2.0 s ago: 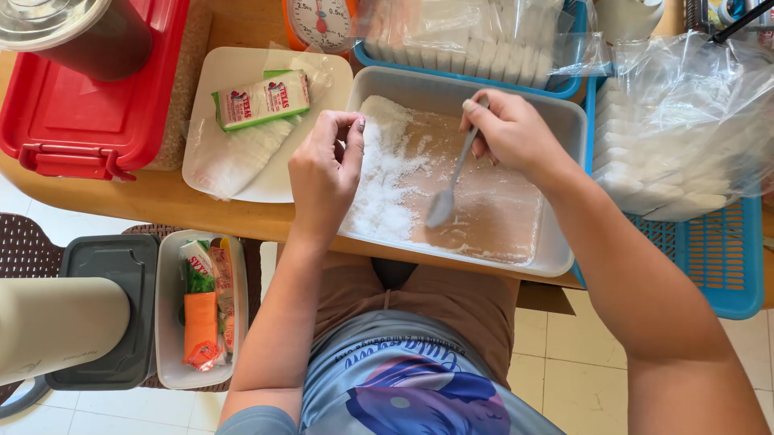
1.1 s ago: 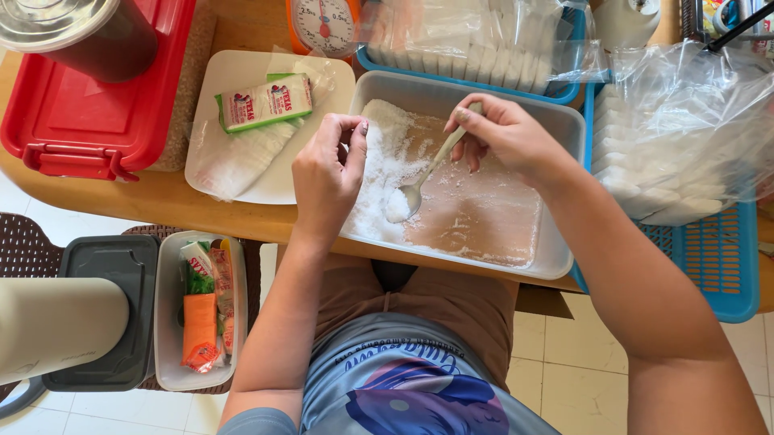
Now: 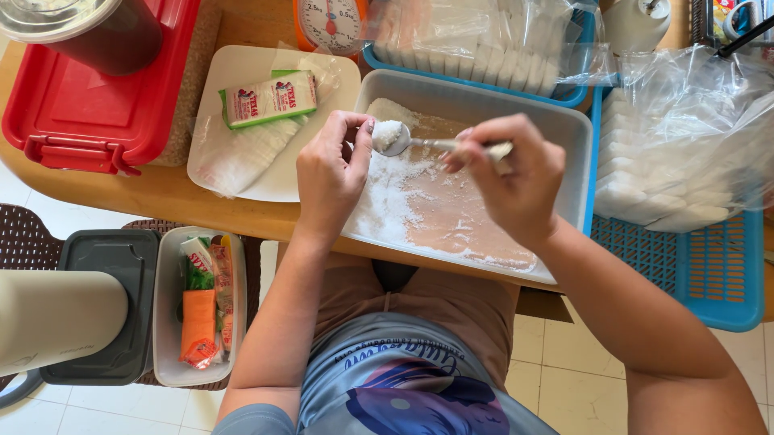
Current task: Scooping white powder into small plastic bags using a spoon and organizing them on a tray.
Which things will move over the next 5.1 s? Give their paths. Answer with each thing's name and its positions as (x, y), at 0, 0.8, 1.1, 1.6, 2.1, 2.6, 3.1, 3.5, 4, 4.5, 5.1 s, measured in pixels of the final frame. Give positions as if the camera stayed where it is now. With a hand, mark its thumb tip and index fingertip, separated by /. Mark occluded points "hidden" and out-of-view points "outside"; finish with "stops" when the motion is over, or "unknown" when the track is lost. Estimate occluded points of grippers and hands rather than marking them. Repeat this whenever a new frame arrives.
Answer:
metal spoon: (433, 144) (381, 170) (419, 139) (475, 142) (437, 142) (457, 126) (451, 117) (444, 121) (407, 150) (452, 107) (437, 146)
small clear plastic bag of white powder: (350, 143) (343, 141) (340, 142) (348, 141) (347, 143) (349, 143) (349, 143) (349, 143) (348, 142) (328, 126) (303, 92)
left hand: (366, 124)/(369, 129) (354, 119)/(358, 123) (348, 117)/(353, 120) (364, 126)/(364, 129) (364, 126)/(366, 130) (365, 125)/(366, 129) (367, 125)/(368, 130) (367, 126)/(368, 128) (366, 121)/(370, 126) (338, 117)/(338, 95) (259, 2)/(262, 3)
right hand: (456, 149)/(462, 146) (384, 209)/(383, 200) (441, 167)/(440, 160) (506, 78)/(498, 101) (470, 103)/(462, 115) (506, 73)/(494, 93) (523, 75)/(506, 91) (504, 99)/(492, 106) (422, 176)/(422, 160) (513, 103)/(500, 101) (463, 120)/(468, 133)

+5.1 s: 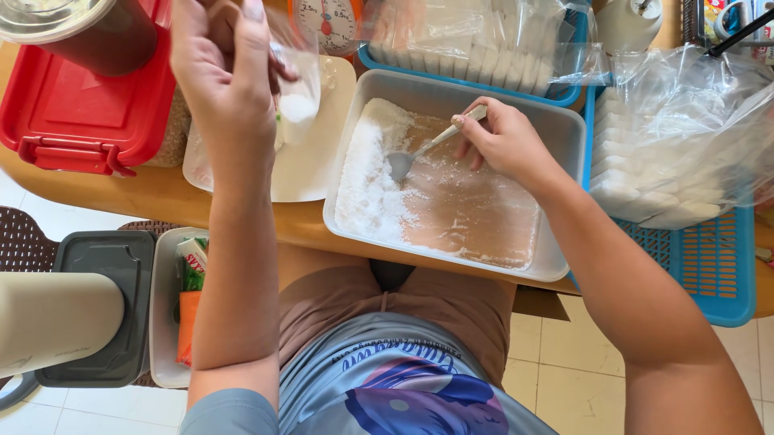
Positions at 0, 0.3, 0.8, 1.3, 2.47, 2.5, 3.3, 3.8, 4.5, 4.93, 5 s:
metal spoon: (432, 144) (433, 147) (454, 142) hidden (455, 148) stops
small clear plastic bag of white powder: (296, 91) (330, 87) (440, 125) (456, 112) (426, 149) (426, 149) (437, 155) (424, 157) (437, 152) (437, 162) (437, 162)
left hand: (251, 1)/(253, 2) outside (431, 20)/outside (483, 33)/(483, 1) (420, 143)/(436, 133) (420, 141)/(439, 133) (422, 157)/(418, 189) (409, 144)/(423, 158) (425, 168)/(424, 178) (442, 200)/(427, 179) (443, 203)/(427, 189)
right hand: (457, 118)/(463, 131) (456, 128)/(486, 144) (464, 131)/(488, 132) (415, 191)/(424, 126) (406, 197)/(414, 204) (406, 197)/(416, 206) (473, 116)/(479, 144) (451, 122)/(440, 146) (507, 76)/(501, 82) (542, 80)/(515, 92) (544, 82)/(517, 96)

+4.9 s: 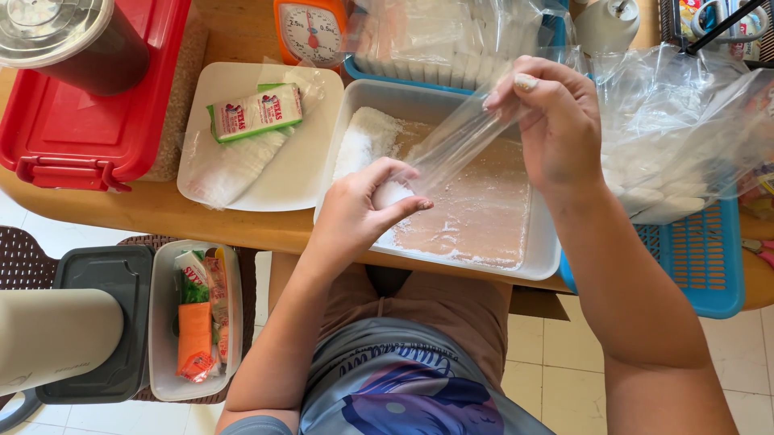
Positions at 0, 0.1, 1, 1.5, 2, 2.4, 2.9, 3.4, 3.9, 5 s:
small clear plastic bag of white powder: (423, 167) (423, 167) (411, 175) (394, 165) (392, 162) (392, 178) (392, 173) (305, 208) (324, 208) (326, 203)
left hand: (430, 204)/(415, 184) (431, 207)/(415, 194) (413, 168)/(438, 179) (407, 184)/(400, 123) (418, 188)/(405, 122) (405, 178)/(406, 156) (403, 217)/(399, 196) (305, 224)/(305, 234) (287, 219)/(270, 231) (290, 205)/(260, 208)
right hand: (519, 85)/(495, 97) (521, 86)/(496, 101) (525, 106)/(438, 82) (397, 202)/(412, 200) (404, 209)/(410, 218) (424, 179)/(401, 177) (473, 113)/(452, 105) (410, 180)/(400, 149) (397, 204)/(404, 202) (388, 206)/(393, 203)

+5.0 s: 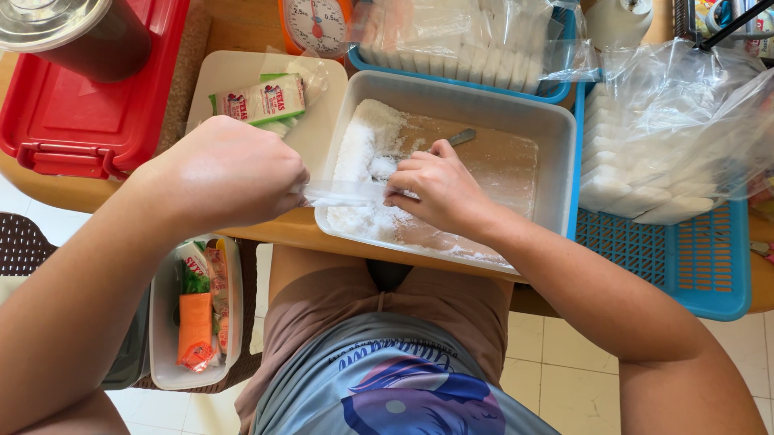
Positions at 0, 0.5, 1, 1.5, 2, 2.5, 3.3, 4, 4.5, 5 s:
small clear plastic bag of white powder: (329, 193) (329, 193) (330, 192) (329, 192) (330, 193) (329, 193) (312, 193) (311, 182) (443, 159) (413, 137)
left hand: (293, 194)/(262, 197) (297, 191)/(262, 193) (295, 188)/(266, 189) (297, 194)/(270, 187) (289, 187)/(270, 186) (292, 189)/(272, 187) (258, 184)/(226, 204) (313, 204)/(289, 216) (452, 187)/(462, 179) (380, 101)/(425, 86)
right hand: (391, 198)/(397, 195) (388, 201)/(396, 198) (387, 201)/(397, 199) (388, 201)/(396, 200) (387, 201)/(395, 202) (387, 202)/(393, 201) (384, 198)/(381, 195) (420, 141)/(405, 140) (519, 71)/(533, 71) (423, 154)/(417, 103)

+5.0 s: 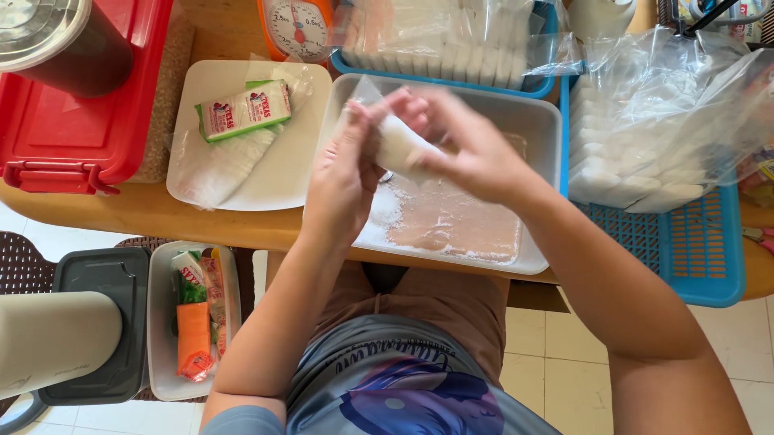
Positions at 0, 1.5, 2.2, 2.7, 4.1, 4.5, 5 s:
small clear plastic bag of white powder: (395, 139) (391, 145) (387, 164) (407, 178) (314, 199) (316, 197) (320, 196)
left hand: (359, 105)/(404, 88) (402, 181)/(380, 112) (406, 173)/(405, 145) (423, 222)/(427, 188) (277, 213)/(256, 212) (280, 206)/(257, 200) (279, 208)/(264, 196)
right hand: (405, 156)/(398, 105) (392, 193)/(400, 202) (397, 182)/(402, 177) (453, 118)/(434, 114) (388, 192)/(397, 195) (387, 198)/(394, 197) (384, 199)/(394, 199)

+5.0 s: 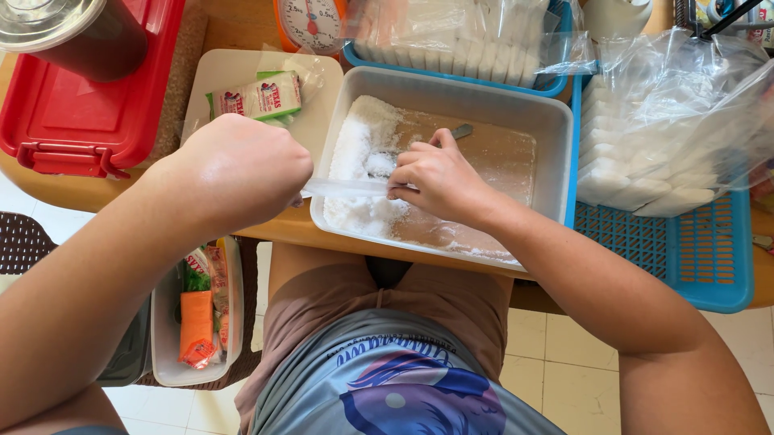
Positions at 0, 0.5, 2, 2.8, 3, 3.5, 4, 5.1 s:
small clear plastic bag of white powder: (329, 187) (330, 190) (310, 178) (457, 168) (462, 180) (404, 145) (396, 146) (413, 146)
left hand: (287, 197)/(274, 185) (280, 201)/(275, 185) (271, 188)/(228, 195) (458, 202)/(476, 192) (463, 208)/(475, 205) (371, 103)/(433, 98) (375, 117)/(412, 95) (379, 125)/(423, 114)
right hand: (392, 193)/(402, 193) (392, 193)/(400, 194) (398, 168)/(390, 168) (528, 78)/(525, 80) (506, 97)/(490, 102) (436, 131)/(418, 106) (407, 185)/(391, 192) (397, 193)/(388, 189)

